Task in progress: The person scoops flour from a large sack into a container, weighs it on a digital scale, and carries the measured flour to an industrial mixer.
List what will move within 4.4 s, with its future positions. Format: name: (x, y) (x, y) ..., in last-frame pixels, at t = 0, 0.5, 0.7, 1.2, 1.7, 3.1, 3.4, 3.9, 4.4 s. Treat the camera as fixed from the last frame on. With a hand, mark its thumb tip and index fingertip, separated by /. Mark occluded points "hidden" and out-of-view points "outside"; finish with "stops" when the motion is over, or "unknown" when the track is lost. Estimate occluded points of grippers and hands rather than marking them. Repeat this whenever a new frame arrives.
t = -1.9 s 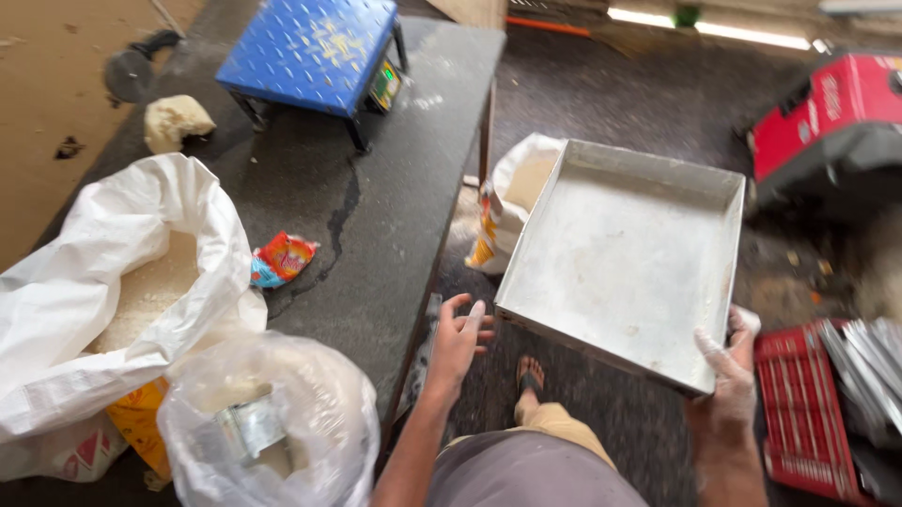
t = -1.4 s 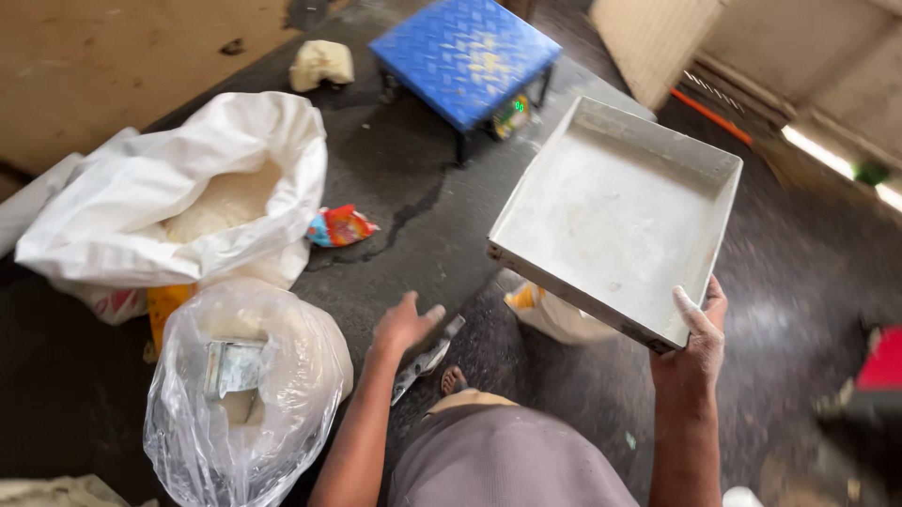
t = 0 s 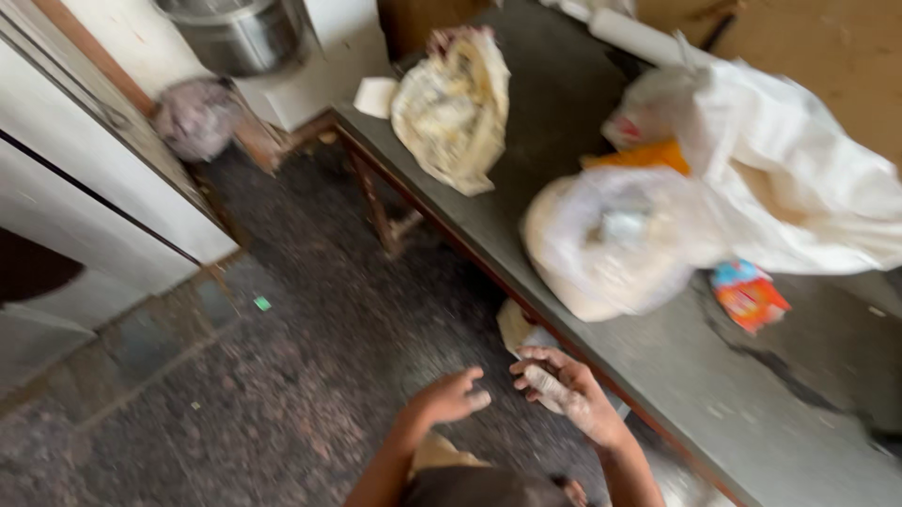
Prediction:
large lump of butter: hidden hidden hidden hidden hidden (459, 159) (443, 168) (458, 160) (473, 151)
left hand: (487, 392)/(475, 366) (354, 291)/(352, 283) (336, 263)/(334, 257) (324, 81)/(324, 83) (395, 39)/(402, 45) (413, 67)/(413, 69) (403, 76)/(412, 71) stops
right hand: (545, 358)/(530, 343) (405, 195)/(407, 194) (422, 127)/(417, 129) (426, 34)/(428, 36) (449, 70)/(461, 61) (433, 76)/(457, 70) (431, 77)/(438, 67) (457, 76)/(462, 73) (448, 68)/(455, 54)

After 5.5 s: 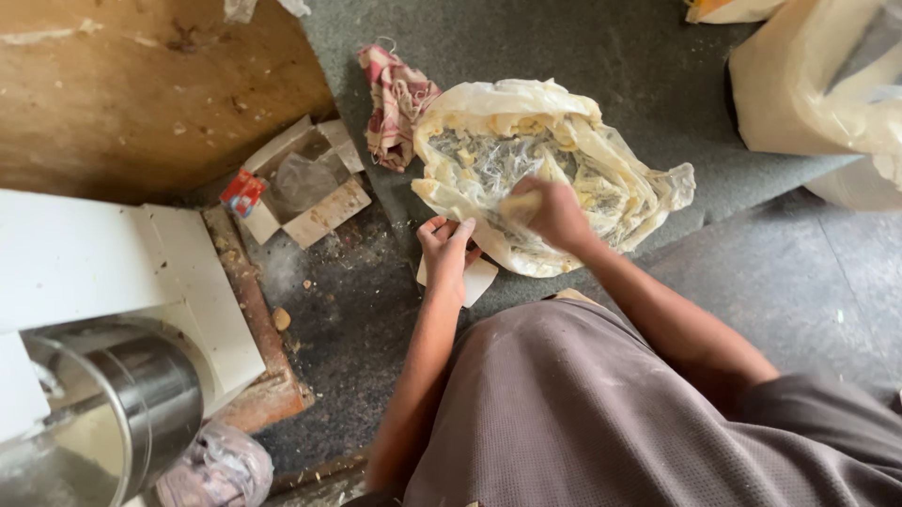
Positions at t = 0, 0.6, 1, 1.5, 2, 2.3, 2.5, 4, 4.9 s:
large lump of butter: (519, 207) (534, 171) (448, 199) (80, 464) (80, 464) (80, 464) (80, 464) hidden hidden
left hand: (470, 222)/(446, 219) (427, 264)/(405, 261) (327, 346)/(314, 343) outside outside outside outside outside (44, 436)/(59, 420)
right hand: (524, 213)/(513, 194) (563, 163)/(532, 161) (400, 235)/(388, 251) outside outside outside outside (72, 432)/(102, 386) (347, 449)/(380, 437)

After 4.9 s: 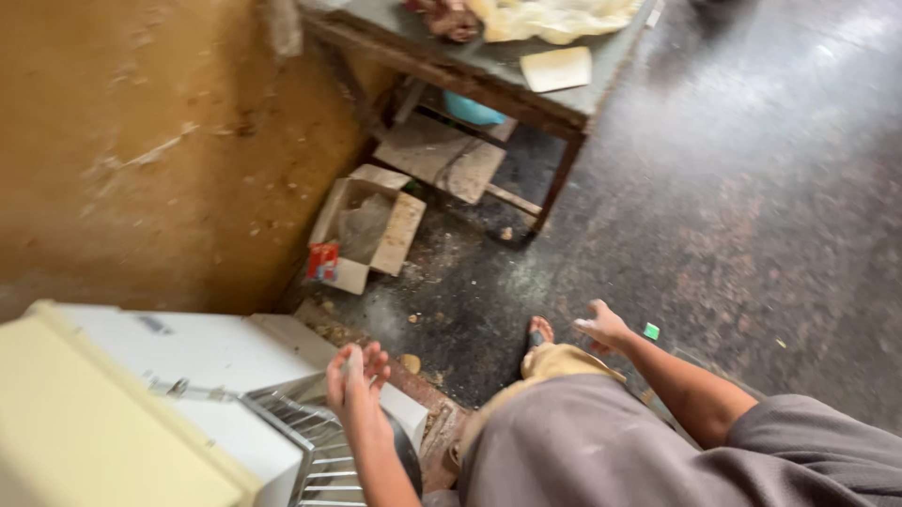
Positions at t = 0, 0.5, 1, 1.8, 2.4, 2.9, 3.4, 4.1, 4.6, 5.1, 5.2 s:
butter-smeared plastic wrapper: (557, 17) (557, 17) (557, 17) (557, 17) outside outside outside outside outside outside outside
left hand: (355, 350)/(354, 346) (548, 127)/(543, 127) (560, 13)/(546, 20) outside outside outside outside outside outside outside outside
right hand: (573, 323)/(589, 305) (663, 172)/(653, 174) (739, 38)/(728, 46) outside outside outside outside outside outside outside outside

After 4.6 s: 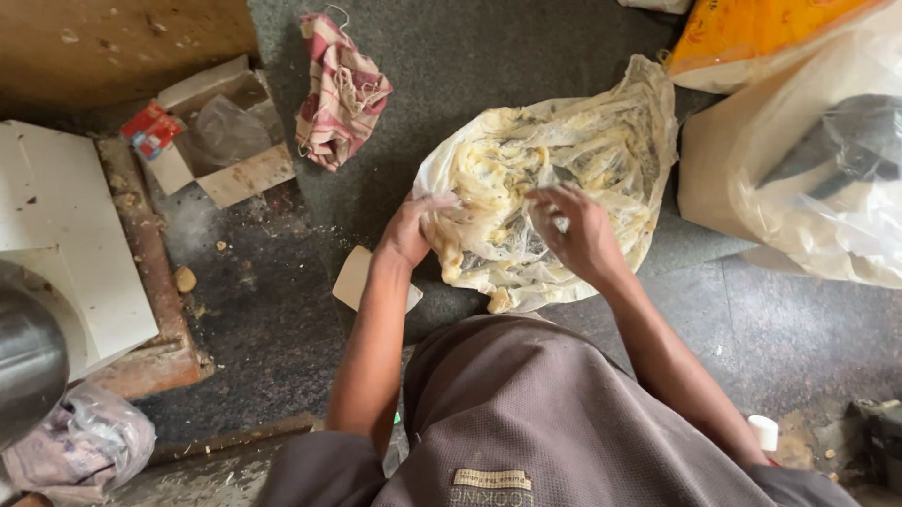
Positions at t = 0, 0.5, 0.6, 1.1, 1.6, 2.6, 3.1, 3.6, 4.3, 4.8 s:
butter-smeared plastic wrapper: (547, 194) (549, 202) (548, 202) (538, 205) (543, 197) (543, 205) (543, 202) (549, 209) (552, 199) (572, 194)
small lump of butter: hidden hidden hidden hidden hidden (513, 290) (490, 315) (491, 322) (530, 302) (567, 294)
left hand: (441, 199)/(457, 172) (453, 202)/(464, 187) (445, 205)/(465, 184) (431, 170)/(451, 156) (433, 227)/(407, 213) (447, 277)/(420, 268) (466, 275)/(436, 258) (454, 260)/(434, 250) (470, 236)/(469, 231) (522, 216)/(523, 213)
right hand: (534, 213)/(525, 204) (502, 233)/(494, 205) (502, 234)/(494, 212) (551, 189)/(544, 176) (506, 304)/(494, 290) (508, 306)/(503, 288) (485, 328)/(479, 302) (485, 338)/(485, 314) (511, 324)/(512, 284) (565, 277)/(562, 264)

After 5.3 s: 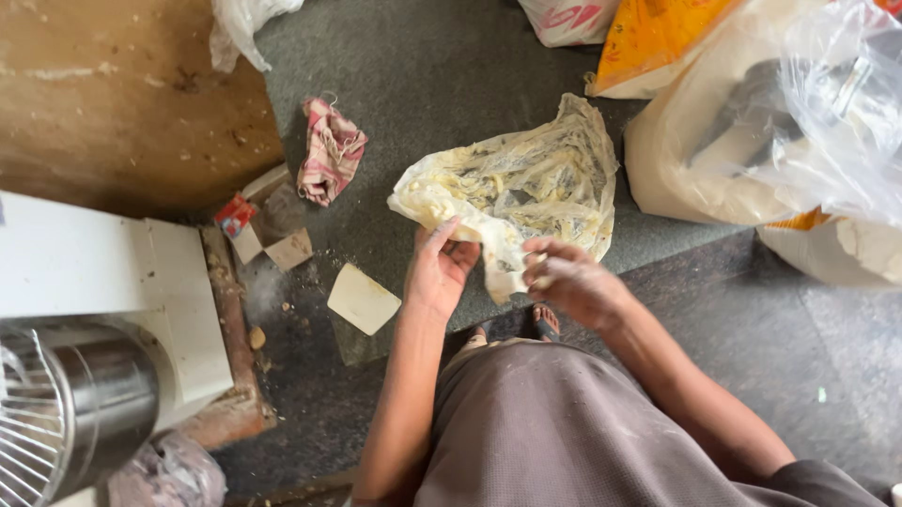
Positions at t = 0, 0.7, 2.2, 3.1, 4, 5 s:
butter-smeared plastic wrapper: (514, 197) (539, 192) (666, 379) (600, 303) hidden hidden
small lump of butter: (536, 268) (655, 317) (662, 416) hidden (660, 364) (407, 370)
left hand: (450, 222)/(443, 209) (479, 169)/(446, 147) (648, 429)/(639, 388) (583, 290)/(574, 294) (627, 341)/(630, 318) (318, 454)/(307, 436)
right hand: (537, 264)/(526, 252) (678, 293)/(664, 297) (667, 405)/(660, 400) (593, 287)/(591, 295) (673, 375)/(663, 358) (395, 349)/(394, 355)

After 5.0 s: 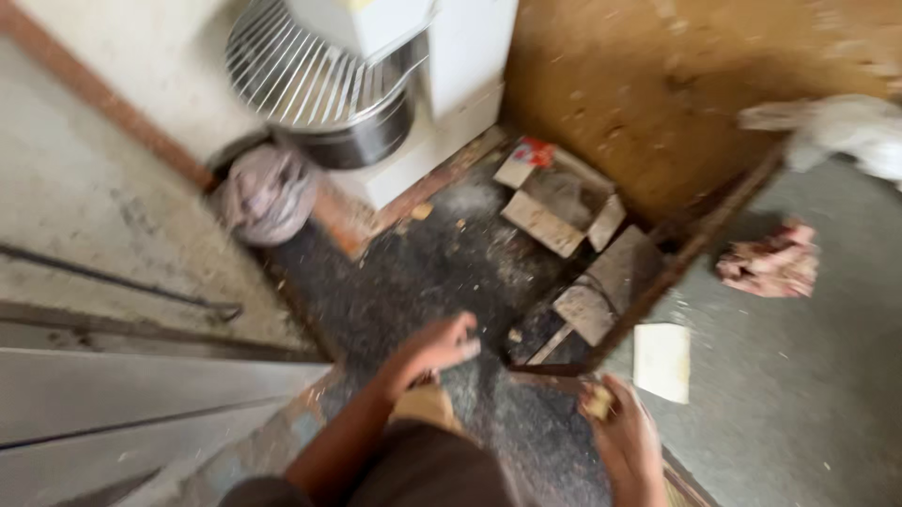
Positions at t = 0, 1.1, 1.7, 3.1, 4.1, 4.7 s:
small lump of butter: (599, 401) (402, 98) (326, 112) hidden hidden hidden
wire mixer bowl guard: (307, 73) (286, 35) outside hidden hidden hidden
left hand: (475, 346)/(470, 322) (322, 110)/(323, 110) (271, 40)/(263, 51) (429, 205)/(433, 205) outside outside
right hand: (617, 382)/(605, 381) (422, 75)/(416, 82) (355, 100)/(355, 130) (477, 377)/(466, 373) outside outside

